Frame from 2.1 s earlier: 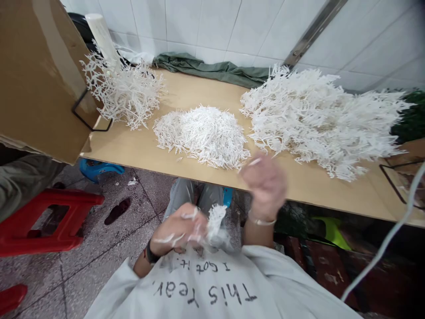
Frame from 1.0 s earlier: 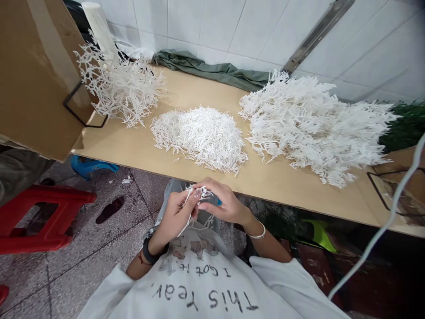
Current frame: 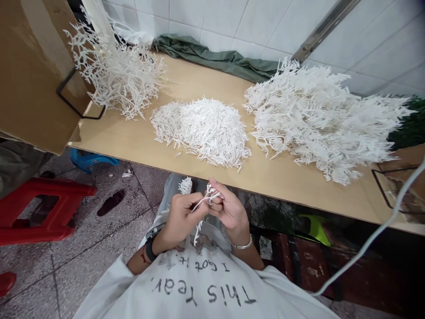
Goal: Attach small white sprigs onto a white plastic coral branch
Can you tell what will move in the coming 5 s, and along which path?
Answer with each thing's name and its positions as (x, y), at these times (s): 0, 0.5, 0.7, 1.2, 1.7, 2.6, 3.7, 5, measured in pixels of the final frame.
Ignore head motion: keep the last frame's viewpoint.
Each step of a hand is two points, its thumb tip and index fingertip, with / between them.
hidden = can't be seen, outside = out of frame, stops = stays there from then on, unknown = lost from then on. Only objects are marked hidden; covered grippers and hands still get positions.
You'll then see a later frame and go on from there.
white plastic coral branch with sprigs: (205, 202) (192, 196) (185, 193) (186, 196) (189, 196) (193, 196) (183, 194) (183, 206)
left hand: (205, 200)/(191, 213) (193, 194)/(195, 214) (187, 191)/(192, 211) (191, 194)/(186, 212) unknown
right hand: (209, 177)/(220, 193) (243, 121)/(253, 134) (224, 120)/(241, 126) (195, 200)/(201, 206) (338, 134)/(326, 156) (219, 174)/(219, 175) (205, 147)/(212, 126) (221, 145)/(223, 120)

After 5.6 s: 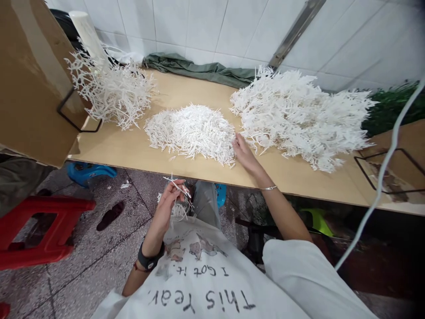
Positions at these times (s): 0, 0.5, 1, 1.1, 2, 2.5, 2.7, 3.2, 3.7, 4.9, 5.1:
white plastic coral branch with sprigs: (179, 200) (183, 200) (186, 202) (187, 201) (197, 202) (195, 201) (197, 192) (201, 189) (224, 209) (209, 218) (201, 216)
left hand: (180, 190)/(184, 183) (186, 190)/(189, 185) (188, 192)/(191, 186) (189, 192)/(192, 187) (199, 194)/(206, 195) (197, 193)/(205, 192) (197, 191)/(204, 194) (193, 188)/(202, 193) (217, 224)/(221, 212) (205, 211)/(195, 221) (199, 209)/(193, 217)
right hand: (233, 140)/(235, 132) (242, 125)/(239, 119) (241, 114)/(228, 116) (250, 113)/(234, 117) (250, 138)/(240, 142) (234, 169)/(228, 173) (203, 208)/(204, 200) (217, 187)/(215, 201) (265, 185)/(257, 202) (211, 218)/(221, 224) (203, 220)/(215, 224)

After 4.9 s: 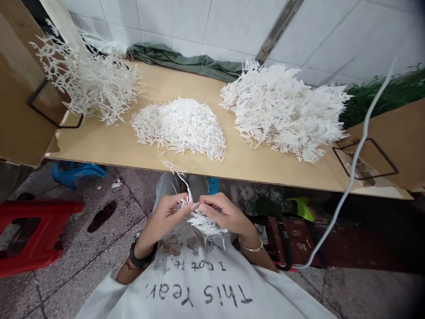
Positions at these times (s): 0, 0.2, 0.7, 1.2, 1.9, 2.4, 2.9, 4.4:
white plastic coral branch with sprigs: (198, 211) (190, 209) (189, 210) (161, 222) (167, 193) (166, 193) (169, 195) (168, 205)
left hand: (194, 204)/(184, 215) (188, 203)/(183, 211) (186, 209)/(180, 230) (147, 220)/(143, 239) (172, 198)/(172, 201) (174, 195)/(179, 198) (175, 201)/(178, 209) (180, 214)/(182, 214)
right hand: (199, 210)/(210, 216) (192, 213)/(204, 216) (209, 186)/(224, 199) (267, 144)/(274, 168) (199, 123)/(208, 134) (185, 165)/(186, 165) (181, 178)/(195, 189) (187, 206)/(203, 207)

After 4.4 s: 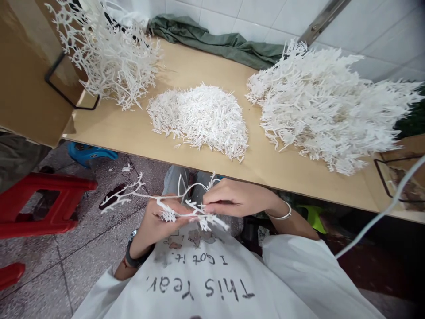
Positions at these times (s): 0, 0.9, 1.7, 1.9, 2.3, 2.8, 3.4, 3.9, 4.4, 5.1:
white plastic coral branch with sprigs: (183, 206) (135, 222) (179, 185) (184, 182) (196, 191) (190, 198) (170, 193) (175, 183) (187, 193) (187, 193)
left hand: (194, 216)/(196, 216) (133, 222)/(123, 223) (176, 192)/(173, 194) (181, 185)/(181, 188) (197, 201)/(194, 201) (197, 210)/(200, 209) (171, 199)/(168, 202) (182, 185)/(181, 191) unknown
right hand: (205, 210)/(220, 212) (336, 125)/(342, 150) (217, 152)/(217, 154) (211, 183)/(205, 194) (218, 182)/(201, 169) (214, 200)/(221, 203) (265, 122)/(264, 132) (210, 184)/(219, 176) (193, 219)/(206, 193) (184, 211)/(199, 194)

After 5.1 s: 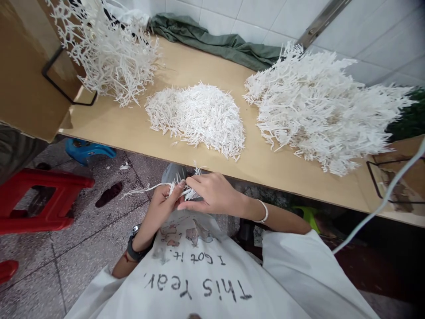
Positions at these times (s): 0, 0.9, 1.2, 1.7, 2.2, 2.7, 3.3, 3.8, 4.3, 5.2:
white plastic coral branch with sprigs: (182, 189) (191, 199) (193, 196) (195, 200) (186, 207) (180, 190) (176, 185) (186, 191) (185, 196) (181, 217)
left hand: (185, 184)/(180, 207) (189, 191)/(176, 213) (192, 195)/(179, 212) (193, 197)/(178, 220) (181, 205)/(162, 231) (177, 188)/(167, 213) (172, 183)/(164, 205) (186, 187)/(176, 212) (179, 181)/(197, 197) (168, 195)/(180, 234)
right hand: (179, 206)/(194, 190) (199, 192)/(206, 197) (206, 216)/(209, 198) (194, 195)/(217, 198) (310, 157)/(290, 167) (230, 113)/(241, 124) (233, 118)/(244, 125) (201, 185)/(218, 189) (234, 129)/(234, 131) (200, 216)/(196, 216)

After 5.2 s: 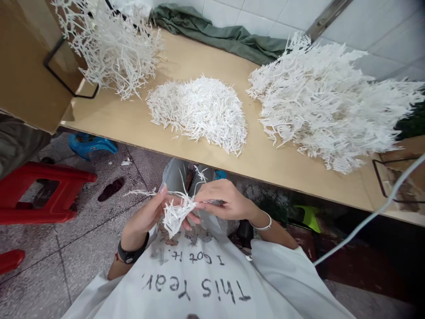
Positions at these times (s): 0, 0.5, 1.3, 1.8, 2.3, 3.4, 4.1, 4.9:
white plastic coral branch with sprigs: (179, 207) (169, 198) (185, 196) (178, 189) (180, 194) hidden (176, 194) (179, 211)
left hand: (167, 186)/(179, 225) (180, 207)/(179, 190) (182, 197)/(188, 202) (177, 189)/(179, 191) (186, 187)/(173, 203) unknown
right hand: (198, 207)/(195, 207) (190, 204)/(186, 203) (201, 184)/(185, 175) (190, 179)/(187, 187) (192, 180)/(183, 196) (296, 106)/(288, 140) (214, 98)/(223, 91) (240, 100)/(249, 127)

